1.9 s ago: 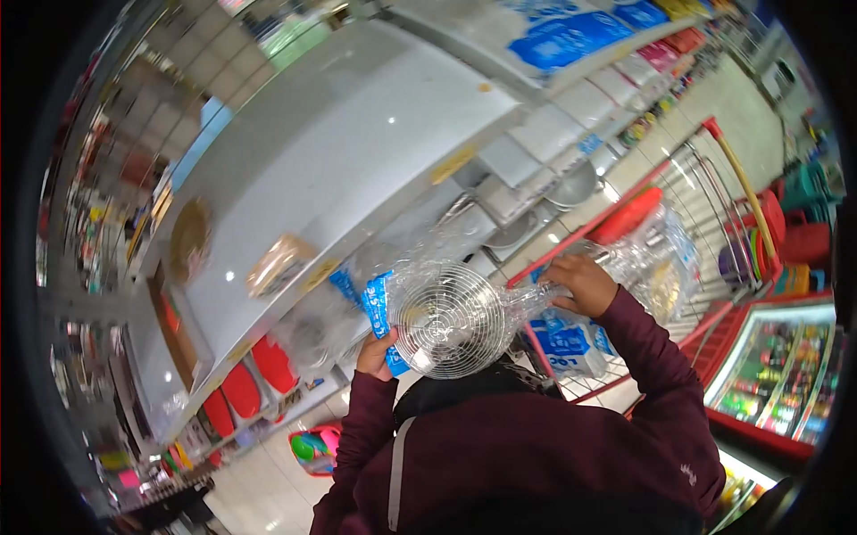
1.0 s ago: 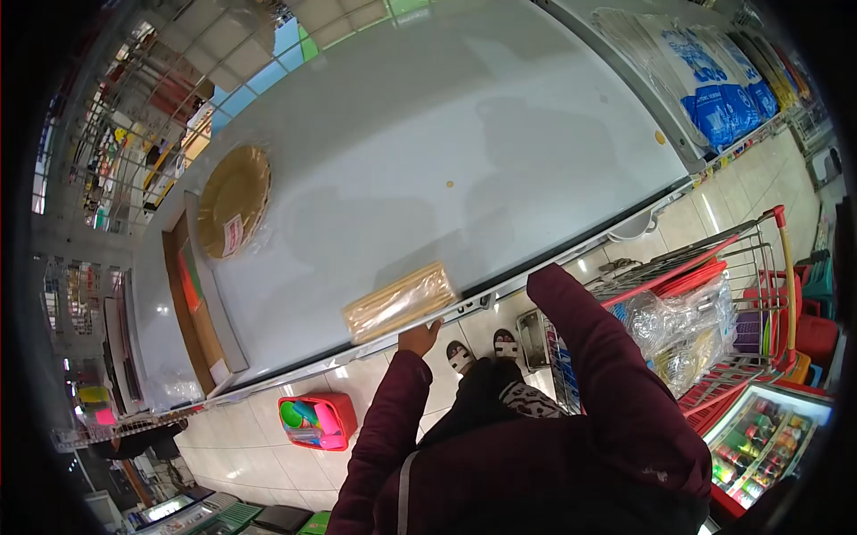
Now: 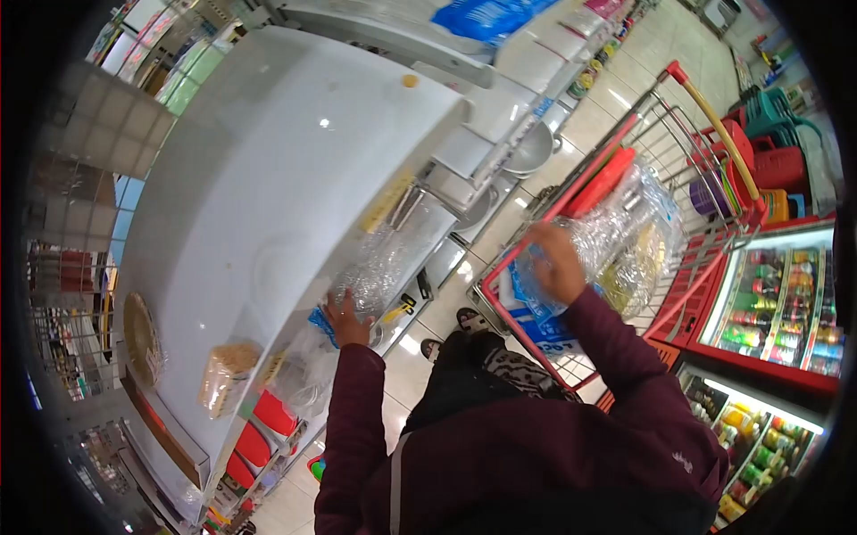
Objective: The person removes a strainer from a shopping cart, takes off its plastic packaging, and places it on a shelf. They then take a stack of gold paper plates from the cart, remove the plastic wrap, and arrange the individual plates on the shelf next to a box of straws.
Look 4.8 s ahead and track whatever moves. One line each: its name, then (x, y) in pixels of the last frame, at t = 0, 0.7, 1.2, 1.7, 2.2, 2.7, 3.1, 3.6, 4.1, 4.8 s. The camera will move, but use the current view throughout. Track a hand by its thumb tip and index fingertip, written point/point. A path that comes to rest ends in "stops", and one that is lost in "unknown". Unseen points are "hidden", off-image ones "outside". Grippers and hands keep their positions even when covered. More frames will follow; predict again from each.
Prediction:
wire strainer in clear plastic with blue label: (578, 251) (578, 251) (578, 251) (578, 251) (572, 290) (428, 335) (366, 307) (365, 303) (364, 299) (360, 277)
left hand: (373, 322)/(352, 289) (375, 309)/(344, 283) (397, 326)/(356, 304) (437, 332)/(419, 301) (544, 319)/(546, 295) (362, 367)/(372, 355) (296, 365)/(291, 351) (309, 416)/(306, 401) (314, 405)/(308, 387) (319, 266)/(291, 250)
right hand: (538, 255)/(530, 236) (651, 265)/(653, 252) (630, 262)/(624, 258) (644, 260)/(641, 256) (599, 236)/(599, 243) (557, 308)/(533, 272) unknown

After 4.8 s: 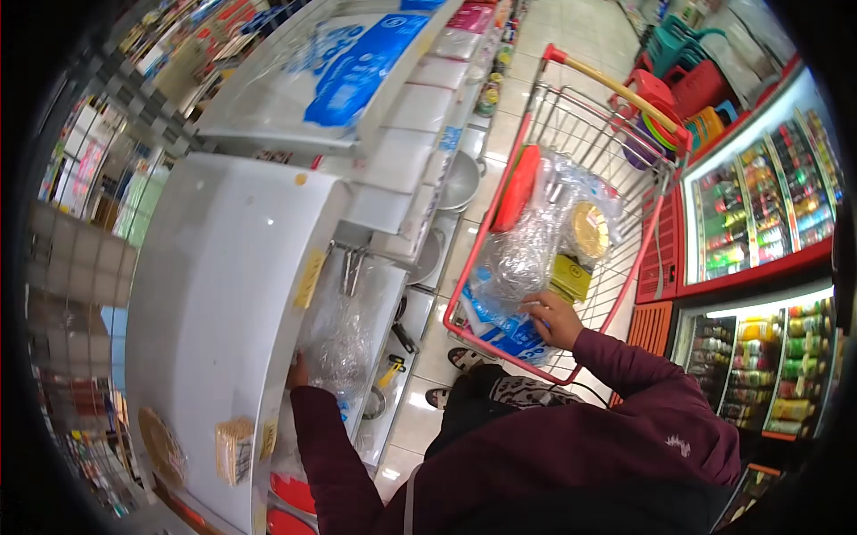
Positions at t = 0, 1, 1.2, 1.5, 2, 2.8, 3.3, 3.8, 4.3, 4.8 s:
wire strainer in clear plastic with blue label: (517, 265) (519, 267) (516, 273) (516, 279) (513, 295) (370, 410) (346, 386) (352, 378) (358, 368) (340, 342)
left hand: (300, 351)/(271, 344) (394, 388)/(351, 374) (395, 396)/(346, 377) (432, 382)/(390, 357) (481, 328)/(477, 314) (353, 453)/(336, 426) (342, 422)/(316, 416) (360, 399)/(335, 381) (361, 397)/(343, 378) (361, 397)/(346, 375)
right hand: (537, 319)/(526, 310) (536, 227)/(532, 225) (548, 233)/(543, 224) (544, 236)/(541, 227) (547, 247)/(531, 240) (410, 330)/(405, 307) (345, 332)/(348, 318) (344, 325)/(346, 314) (361, 311)/(351, 301) (389, 320)/(369, 303)

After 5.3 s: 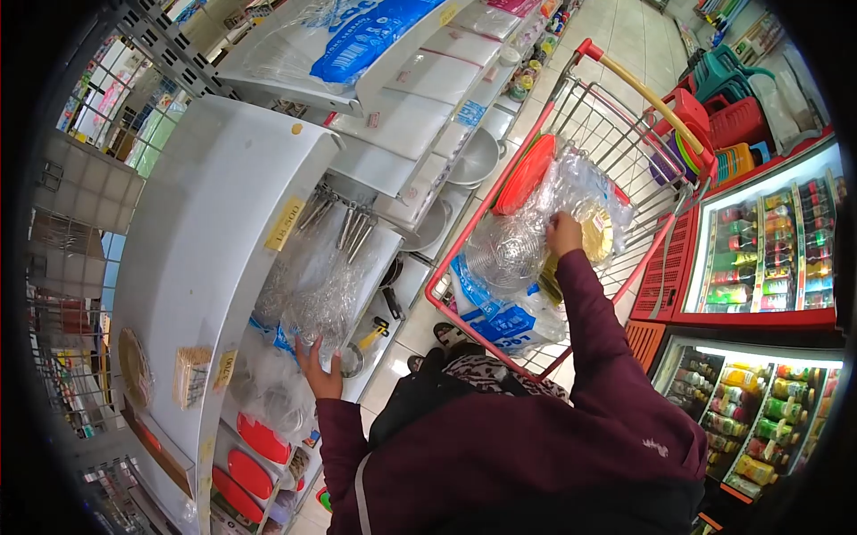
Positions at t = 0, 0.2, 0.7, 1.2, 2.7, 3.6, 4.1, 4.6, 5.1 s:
wire strainer in clear plastic with blue label: (506, 250) (505, 251) (503, 253) (522, 253) (308, 346) (319, 331) (318, 314) (327, 316) (327, 316)
left hand: (336, 356)/(321, 339) (350, 369)/(335, 350) (382, 357)/(378, 335) (399, 357)/(397, 332) (309, 406)/(293, 403) (331, 341)/(314, 333) (336, 344)/(314, 318) (333, 341)/(311, 315) (352, 337)/(322, 312)
right hand: (546, 222)/(552, 211) (534, 241)/(545, 236) (518, 273)/(526, 268) (551, 230)/(546, 221) (347, 270)/(350, 265) (344, 296)/(333, 281) (353, 289)/(327, 286) (419, 289)/(404, 264) (571, 277)/(574, 271)

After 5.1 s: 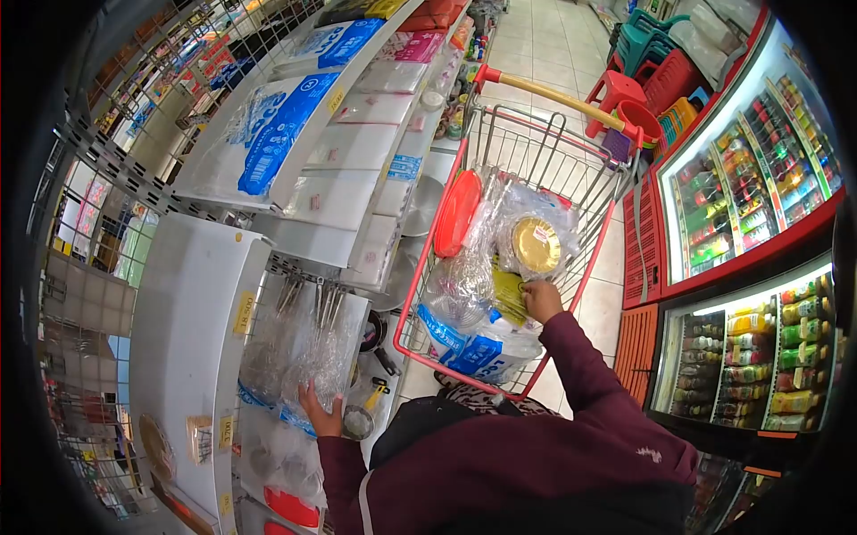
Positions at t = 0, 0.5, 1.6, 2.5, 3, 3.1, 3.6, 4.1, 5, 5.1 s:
wire strainer in clear plastic with blue label: (462, 286) (458, 288) (458, 290) (474, 296) (373, 333) (338, 368) (318, 396) (324, 401) (313, 400) (299, 402)
left hand: (339, 397)/(307, 380) (356, 411)/(327, 390) unknown
right hand: (525, 294)/(527, 287) (477, 285)/(493, 273) (476, 255)/(483, 255) (512, 249)/(503, 247) (427, 306)/(421, 279) (401, 292)/(395, 267) (299, 320)/(292, 312) (285, 338)/(272, 331) (317, 347)/(312, 336) (347, 372)/(342, 361)

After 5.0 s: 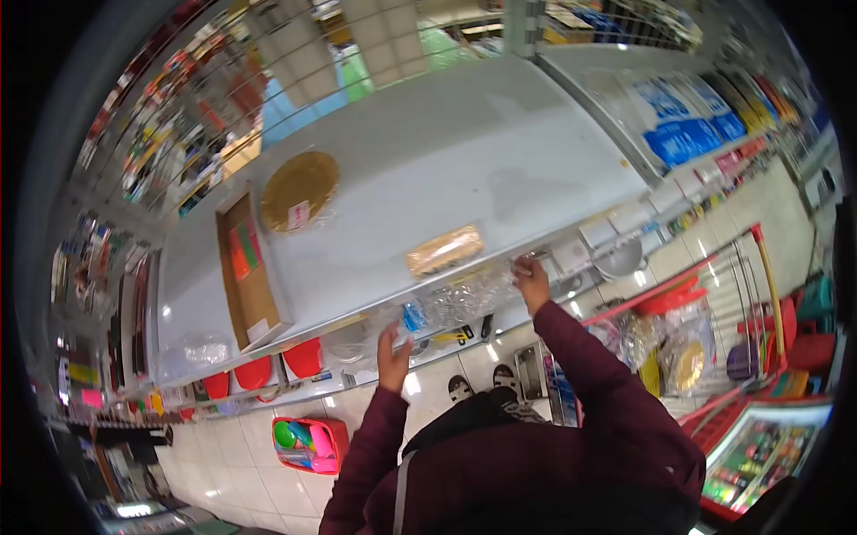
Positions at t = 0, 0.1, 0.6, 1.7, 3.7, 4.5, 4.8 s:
wire strainer in clear plastic with blue label: (455, 302) (465, 298) (493, 285) (493, 285) hidden hidden hidden
wire strainer in clear plastic with blue label: (627, 337) (627, 337) (627, 337) (643, 345) (463, 321) (468, 297) (461, 283)
left hand: (410, 337)/(396, 321) (421, 304)/(406, 281) (424, 267)/(418, 238) (524, 340)/(527, 321) (451, 318)/(437, 297) (450, 320)/(443, 288) (445, 317)/(445, 283)
right hand: (513, 274)/(516, 262) (529, 317)/(532, 305) (617, 392)/(616, 387) (673, 349)/(667, 338) (527, 260)/(541, 253) (491, 295)/(479, 277) (506, 351)/(501, 322)

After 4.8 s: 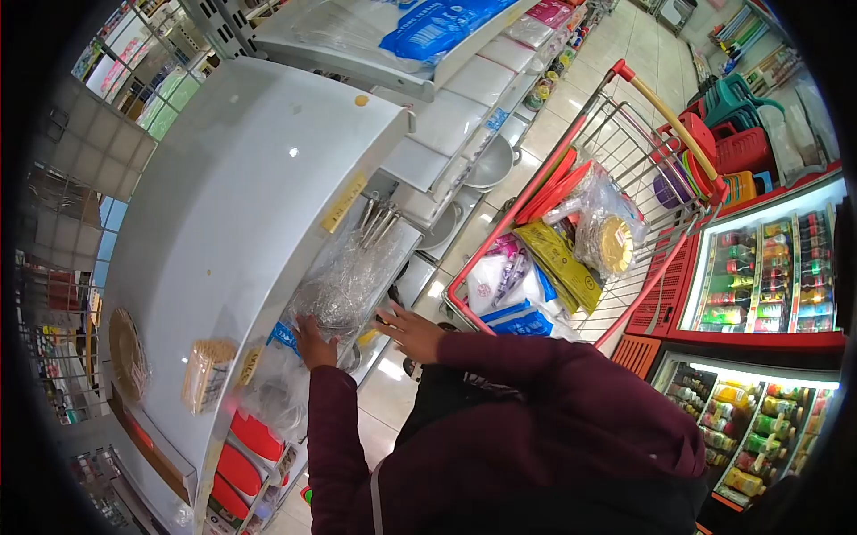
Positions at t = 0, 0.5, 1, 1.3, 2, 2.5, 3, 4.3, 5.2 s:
wrapped stack of gold paper plates: (615, 245) (615, 245) (615, 245) (615, 245) (615, 245) (613, 241) (594, 246) (609, 246) (598, 248)
left hand: (333, 343)/(310, 315) (359, 392)/(340, 373) (368, 406)/(354, 382) (360, 419)/(347, 398) (369, 416)/(354, 394) (407, 374)/(396, 352) (413, 362)/(408, 370) (408, 372)/(409, 376) (420, 364)/(420, 368)
right hand: (401, 347)/(376, 325) (565, 317)/(566, 305) (510, 363)/(524, 335) (506, 357)/(510, 349) (597, 268)/(614, 250) (621, 252)/(623, 246) (622, 230)/(621, 232) (625, 206)/(629, 192) (612, 246)/(627, 242)

